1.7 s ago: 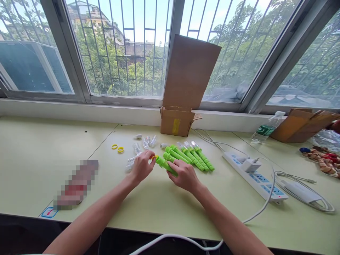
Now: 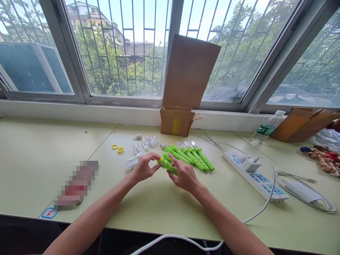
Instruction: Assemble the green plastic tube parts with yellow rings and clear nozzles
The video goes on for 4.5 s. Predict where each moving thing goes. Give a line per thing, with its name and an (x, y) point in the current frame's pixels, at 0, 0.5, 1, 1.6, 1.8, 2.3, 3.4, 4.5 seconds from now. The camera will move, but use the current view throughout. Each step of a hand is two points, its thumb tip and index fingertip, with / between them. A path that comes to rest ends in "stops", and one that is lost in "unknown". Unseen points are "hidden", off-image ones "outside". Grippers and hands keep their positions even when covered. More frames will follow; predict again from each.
left hand: (162, 165)/(161, 163) (164, 169)/(164, 165) (163, 168)/(164, 165) (164, 169)/(162, 167) (164, 169)/(162, 166) (165, 169)/(164, 163) (166, 171)/(168, 166) (165, 165)/(163, 164)
right hand: (169, 171)/(168, 154) (169, 171)/(164, 159) (169, 171)/(164, 160) (169, 172)/(164, 160) (169, 172)/(164, 160) (168, 172)/(163, 159) (170, 169)/(166, 156) (165, 170)/(166, 155)

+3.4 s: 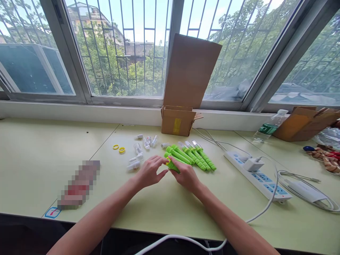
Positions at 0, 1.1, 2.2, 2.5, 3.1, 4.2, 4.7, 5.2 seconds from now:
green plastic tube: (174, 167) (173, 167) (171, 169) (171, 168) (172, 169) (172, 171) (175, 178) (176, 179)
left hand: (167, 171)/(169, 165) (167, 165)/(165, 163) (167, 166)/(162, 164) stops
right hand: (171, 169)/(168, 156) (166, 170)/(167, 155) stops

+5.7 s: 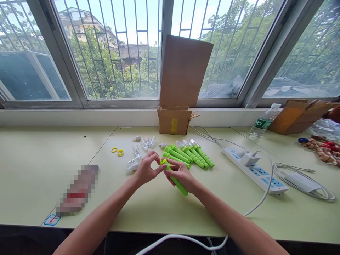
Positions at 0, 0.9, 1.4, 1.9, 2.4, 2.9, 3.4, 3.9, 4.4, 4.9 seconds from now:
green plastic tube: (175, 179) (176, 180) (177, 180) (177, 180) (178, 174) stops
yellow plastic ring: (164, 162) (165, 162) (165, 162) (166, 162) (169, 156) stops
left hand: (166, 166)/(159, 167) (166, 168)/(160, 168) (166, 167)/(161, 167) (166, 167)/(162, 166) (166, 169)/(164, 171) (162, 166)/(161, 166) (160, 167)/(162, 153) (160, 167)/(162, 151) (159, 164)/(165, 154) (159, 164)/(165, 154)
right hand: (164, 172)/(160, 159) (166, 173)/(160, 161) (167, 171)/(160, 161) (168, 169)/(161, 162) (174, 164)/(165, 155) (171, 167)/(164, 158) (172, 165)/(166, 166) (173, 163)/(165, 162) (173, 165)/(172, 173) (172, 165)/(169, 169)

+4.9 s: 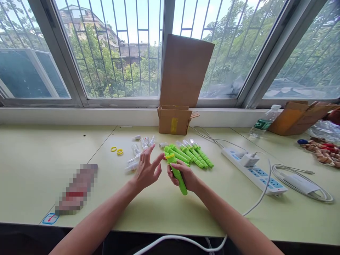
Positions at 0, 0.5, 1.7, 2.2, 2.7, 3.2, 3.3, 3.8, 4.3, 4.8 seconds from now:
green plastic tube: (178, 174) (178, 175) (172, 176) (170, 168) (170, 168) (170, 168) (170, 168) (168, 166) stops
yellow plastic ring: (170, 157) (171, 158) (175, 159) (175, 159) (175, 158) (176, 160) (176, 160) (173, 161) (170, 164) (170, 162)
left hand: (159, 164)/(164, 154) (163, 167)/(164, 152) (175, 184)/(171, 157) (168, 179)/(170, 156) (166, 178)/(170, 156) (164, 177)/(171, 156) (164, 177)/(171, 157) (164, 176)/(169, 155) stops
right hand: (172, 165)/(169, 169) (174, 161)/(164, 166) (180, 159)/(173, 165) (181, 160)/(170, 161) (180, 160)/(171, 160) (181, 162)/(173, 159) (182, 162)/(173, 160) (177, 165)/(167, 158) (175, 168)/(164, 159) (174, 167)/(164, 160)

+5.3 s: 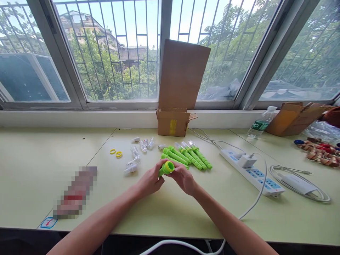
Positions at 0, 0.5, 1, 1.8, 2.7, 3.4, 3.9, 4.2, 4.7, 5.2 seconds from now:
left hand: (160, 178)/(166, 161) (159, 179)/(166, 160) (159, 178)/(166, 160) (161, 178)/(164, 157) (164, 184)/(168, 165) (166, 170)/(161, 173) (167, 171)/(164, 174) (169, 175)/(167, 177) (170, 179)/(163, 183) (171, 179)/(168, 184)

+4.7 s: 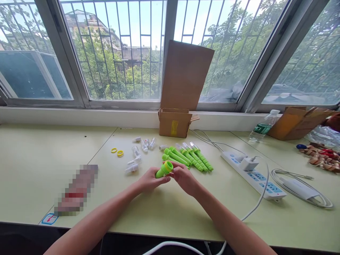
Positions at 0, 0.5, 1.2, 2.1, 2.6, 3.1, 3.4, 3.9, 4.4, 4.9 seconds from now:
left hand: (171, 179)/(164, 184) (172, 180)/(169, 185) (169, 172)/(168, 174) (166, 169)/(167, 178) (170, 173)/(165, 172) (167, 170)/(165, 171) (166, 170)/(162, 174) (168, 172)/(162, 176) (166, 172)/(164, 180) (167, 170)/(165, 176)

